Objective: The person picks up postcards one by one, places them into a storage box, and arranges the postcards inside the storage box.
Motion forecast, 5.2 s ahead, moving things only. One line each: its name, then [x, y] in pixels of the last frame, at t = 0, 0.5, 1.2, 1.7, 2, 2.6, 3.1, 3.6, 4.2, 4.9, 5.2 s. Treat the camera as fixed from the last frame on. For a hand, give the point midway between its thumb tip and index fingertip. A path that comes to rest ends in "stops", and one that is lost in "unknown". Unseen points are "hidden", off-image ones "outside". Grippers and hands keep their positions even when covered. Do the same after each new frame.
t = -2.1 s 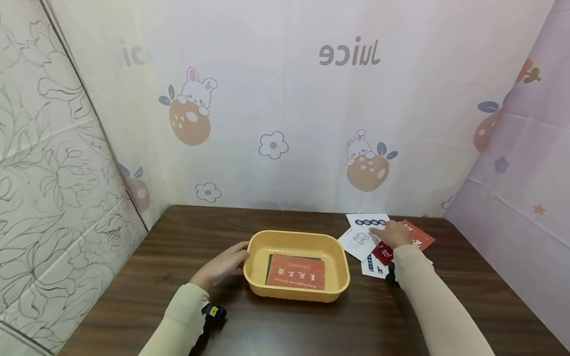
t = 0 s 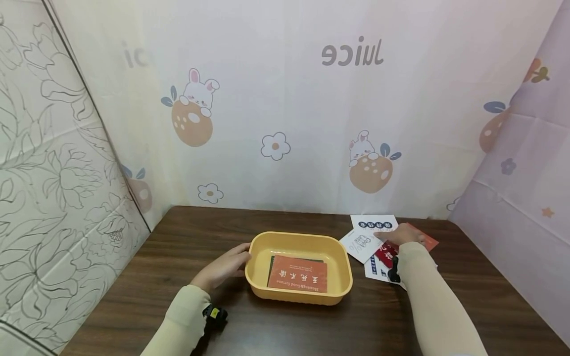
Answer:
white postcard with four blue circles: [374, 224] [374, 218] [374, 209] [374, 212] [370, 215] [368, 212] [359, 215] [347, 221] [329, 229] [309, 240] [303, 250]
right hand: [398, 235] [402, 223] [396, 215] [399, 207] [396, 206] [389, 198] [375, 197] [357, 202] [336, 209] [311, 224] [304, 235]

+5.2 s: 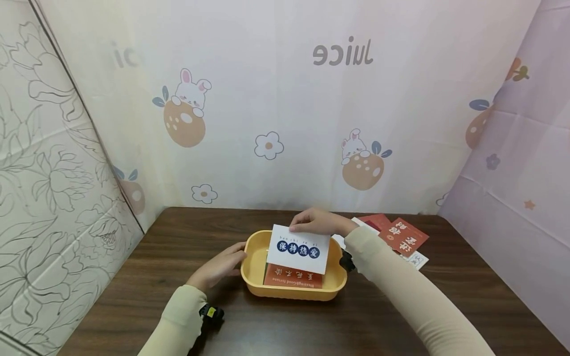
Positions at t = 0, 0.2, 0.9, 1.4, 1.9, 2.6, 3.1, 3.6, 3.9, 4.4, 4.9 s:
white postcard with four blue circles: [298, 248] [298, 256] [301, 271] [297, 269] stops
white Good Luck postcard: [342, 238] [342, 238] [342, 238] [342, 238] [342, 238] [342, 238] [342, 238] [342, 238] [342, 238] [356, 238] [355, 236]
right hand: [299, 233] [297, 240] [295, 257] [294, 254] [292, 254] [301, 241] [328, 223] [354, 231] [372, 242] [380, 247] [371, 239]

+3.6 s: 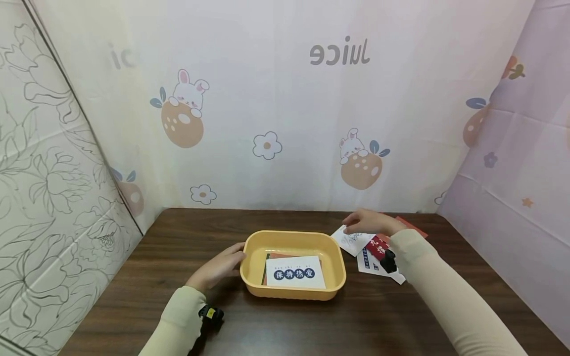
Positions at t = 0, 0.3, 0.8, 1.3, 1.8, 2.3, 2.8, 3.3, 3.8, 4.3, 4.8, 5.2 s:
white Good Luck postcard: [352, 239] [352, 239] [354, 236] [353, 235] [352, 233] [354, 233] [354, 228] [358, 226] [354, 222] [346, 220] [334, 220] [326, 223]
right hand: [352, 231] [371, 241] [379, 246] [370, 238] [368, 238] [368, 237] [374, 232] [379, 223] [376, 215] [365, 207] [351, 205] [342, 206]

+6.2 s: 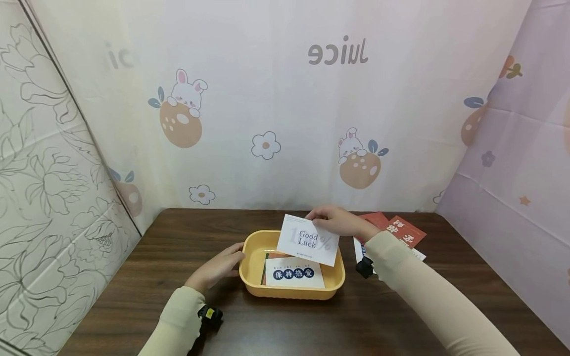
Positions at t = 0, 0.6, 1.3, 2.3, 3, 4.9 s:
white Good Luck postcard: [308, 239] [298, 252] [292, 263] [292, 268] [291, 273] [291, 273]
right hand: [318, 223] [305, 236] [299, 246] [295, 250] [307, 239] [428, 238]

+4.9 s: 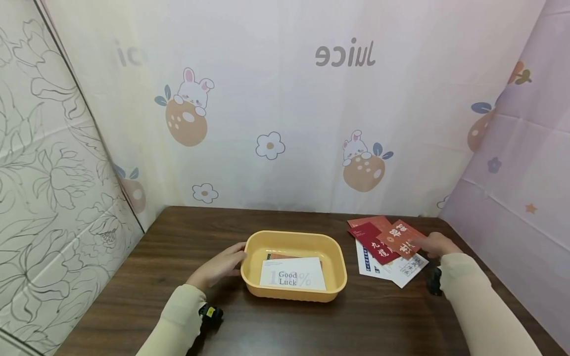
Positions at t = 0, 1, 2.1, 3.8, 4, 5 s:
orange-red postcard with large white characters: [403, 238] [401, 237] [401, 236] [400, 231] [399, 231] [383, 232]
right hand: [432, 243] [419, 245] [419, 243] [419, 233] [419, 231] [407, 224]

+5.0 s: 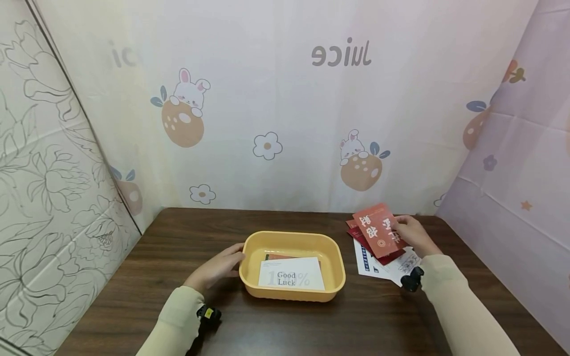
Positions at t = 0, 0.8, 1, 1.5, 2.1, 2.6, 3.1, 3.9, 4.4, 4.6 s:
orange-red postcard with large white characters: [380, 230] [360, 223] [353, 225] [334, 231] [316, 243] [303, 255] [297, 261] [293, 267] stops
right hand: [405, 223] [377, 206] [369, 206] [348, 212] [325, 224] [310, 237] [303, 244] [296, 252] stops

